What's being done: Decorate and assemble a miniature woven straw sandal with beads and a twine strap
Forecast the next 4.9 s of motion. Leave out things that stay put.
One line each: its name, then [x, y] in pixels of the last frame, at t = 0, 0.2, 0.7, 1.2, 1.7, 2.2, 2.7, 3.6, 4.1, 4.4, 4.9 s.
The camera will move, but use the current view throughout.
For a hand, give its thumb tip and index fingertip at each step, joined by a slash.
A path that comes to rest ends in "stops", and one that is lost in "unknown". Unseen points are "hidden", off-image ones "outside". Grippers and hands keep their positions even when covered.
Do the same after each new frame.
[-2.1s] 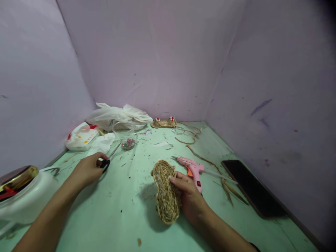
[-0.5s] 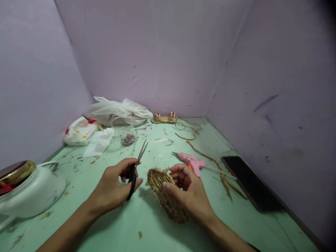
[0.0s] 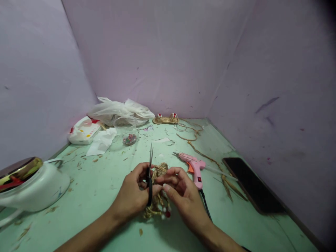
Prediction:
woven straw sandal with beads: [159, 190] [160, 192] [163, 200] [162, 178] [153, 176] [161, 181] [167, 182] [156, 207] [149, 158] [156, 162] [140, 149]
black-handled scissors: [150, 173] [155, 175] [157, 179] [141, 170] [137, 168] [143, 170] [147, 172] [140, 171] [127, 161] [132, 163] [116, 152]
left hand: [159, 185]/[154, 169] [160, 186]/[156, 170] [160, 197]/[160, 177] [151, 177]/[145, 168] [147, 175]/[141, 164] [152, 180]/[146, 167] [157, 183]/[150, 169] [149, 179]/[146, 167] [137, 163]/[134, 160] [146, 168]/[139, 161] [131, 157]/[124, 152]
right hand: [162, 186]/[168, 177] [173, 181]/[175, 182] [171, 184]/[171, 180] [172, 195]/[162, 195] [182, 170]/[178, 171] [164, 185]/[166, 194] [163, 185]/[160, 186] [160, 229]/[162, 224] [178, 170]/[177, 171] [158, 182]/[157, 177] [189, 172]/[188, 178]

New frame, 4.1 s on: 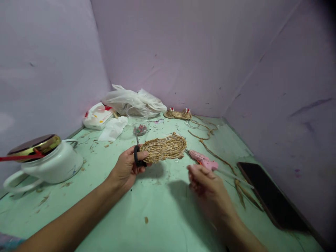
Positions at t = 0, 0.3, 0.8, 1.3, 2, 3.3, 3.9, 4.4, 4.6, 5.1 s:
woven straw sandal with beads: [163, 149] [171, 154] [154, 140] [144, 132] [162, 149] [165, 166] stops
black-handled scissors: [138, 150] [144, 153] [128, 140] [117, 135] [136, 147] [165, 170] [167, 176] [148, 156] [154, 164] [164, 173]
left hand: [149, 153]/[145, 150] [158, 160]/[150, 152] [143, 146]/[135, 141] [133, 141]/[125, 136] [150, 153]/[142, 146] [167, 188]/[167, 176] [160, 187]/[168, 177] [158, 171]/[152, 157] [167, 178]/[159, 163] [173, 193]/[167, 176]
right hand: [192, 166]/[190, 167] [169, 175]/[167, 170] [208, 171]/[204, 176] [172, 194]/[166, 185] [182, 177]/[181, 186] [163, 188]/[171, 200] [163, 185]/[171, 199] [180, 174]/[173, 177] [170, 184]/[168, 178] [173, 194]/[174, 204]

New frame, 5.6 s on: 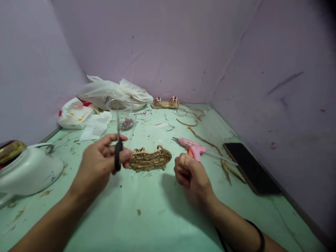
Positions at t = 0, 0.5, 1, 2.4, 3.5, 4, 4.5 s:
woven straw sandal with beads: [150, 160] [150, 160] [147, 148] [180, 157] [180, 158] [174, 163] [168, 167]
black-handled scissors: [119, 143] [127, 147] [122, 141] [150, 165] [145, 160] [150, 166] [141, 156]
left hand: [134, 151]/[125, 140] [131, 161]/[129, 149] [135, 149]/[128, 141] [139, 179]/[148, 156] [137, 173]/[147, 149] [138, 180]/[152, 154] [138, 169]/[148, 153]
right hand: [182, 159]/[188, 173] [161, 175]/[167, 181] [158, 173]/[159, 174] [180, 153]/[174, 143] [178, 155]/[172, 148] [170, 164]/[166, 150] [165, 166]/[159, 160]

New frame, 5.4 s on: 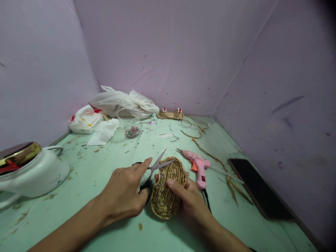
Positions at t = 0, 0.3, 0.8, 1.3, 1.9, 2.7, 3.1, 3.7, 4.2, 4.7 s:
woven straw sandal with beads: [168, 188] [168, 188] [169, 187] [170, 187] [164, 205] [163, 157] [182, 161] [184, 163] [190, 165] [190, 167]
black-handled scissors: [152, 170] [152, 170] [152, 172] [152, 173] [144, 160] [133, 156] [149, 168] [151, 165] [158, 174] [159, 175]
left hand: [141, 187]/[152, 159] [142, 186]/[153, 161] [142, 187]/[155, 166] [142, 186]/[156, 175] [149, 173]/[150, 157] [147, 160]/[139, 151] [159, 174]/[154, 163] [148, 178]/[151, 161] [149, 189]/[157, 164] [148, 191]/[158, 164]
right hand: [168, 178]/[161, 176] [169, 179]/[163, 176] [169, 179]/[162, 179] [170, 178]/[162, 175] [160, 196]/[155, 199] [165, 179]/[161, 169] [179, 169]/[176, 169] [182, 169]/[177, 167] [181, 169]/[178, 160] [177, 173]/[176, 164]

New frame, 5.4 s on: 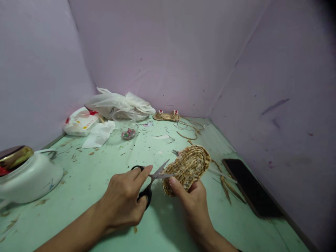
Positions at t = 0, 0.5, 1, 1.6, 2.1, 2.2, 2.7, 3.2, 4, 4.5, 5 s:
woven straw sandal with beads: [186, 169] [189, 170] [188, 168] [182, 170] [181, 170] [181, 170] [185, 170] [178, 168] [180, 176] [181, 172] [171, 211]
black-handled scissors: [153, 178] [151, 179] [153, 177] [147, 185] [152, 177] [152, 177] [152, 179] [143, 180] [147, 184] [128, 154] [121, 161]
left hand: [140, 192]/[153, 168] [139, 193]/[154, 173] [143, 194]/[156, 171] [142, 199]/[156, 187] [148, 197]/[152, 178] [145, 194]/[152, 175] [136, 196]/[155, 178] [140, 185]/[145, 177] [145, 204]/[152, 188] [125, 168]/[127, 157] [148, 173]/[145, 191]
right hand: [171, 177]/[172, 169] [172, 177]/[172, 168] [174, 175]/[174, 169] [174, 176]/[171, 169] [168, 175]/[168, 168] [169, 176]/[167, 168] [169, 177]/[168, 175] [170, 173]/[167, 167] [168, 183]/[164, 169] [165, 181]/[163, 173] [160, 190]/[160, 194]

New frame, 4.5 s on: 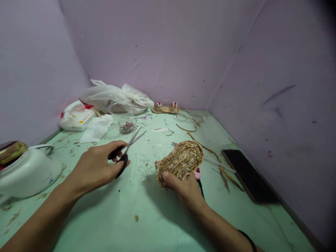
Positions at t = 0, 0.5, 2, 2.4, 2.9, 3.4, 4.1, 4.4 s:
woven straw sandal with beads: [180, 163] [170, 201] [154, 181] [157, 184] stops
black-handled scissors: [127, 147] [120, 154] stops
left hand: [124, 161]/[126, 150] [148, 165]/[145, 183] [145, 163]/[148, 163] [144, 166]/[148, 168] stops
right hand: [164, 173]/[162, 164] [160, 181]/[159, 185] [167, 166]/[164, 167] [167, 164]/[165, 167] [170, 164]/[168, 163] [168, 164]/[165, 168] [167, 162]/[165, 164] [166, 161]/[165, 164]

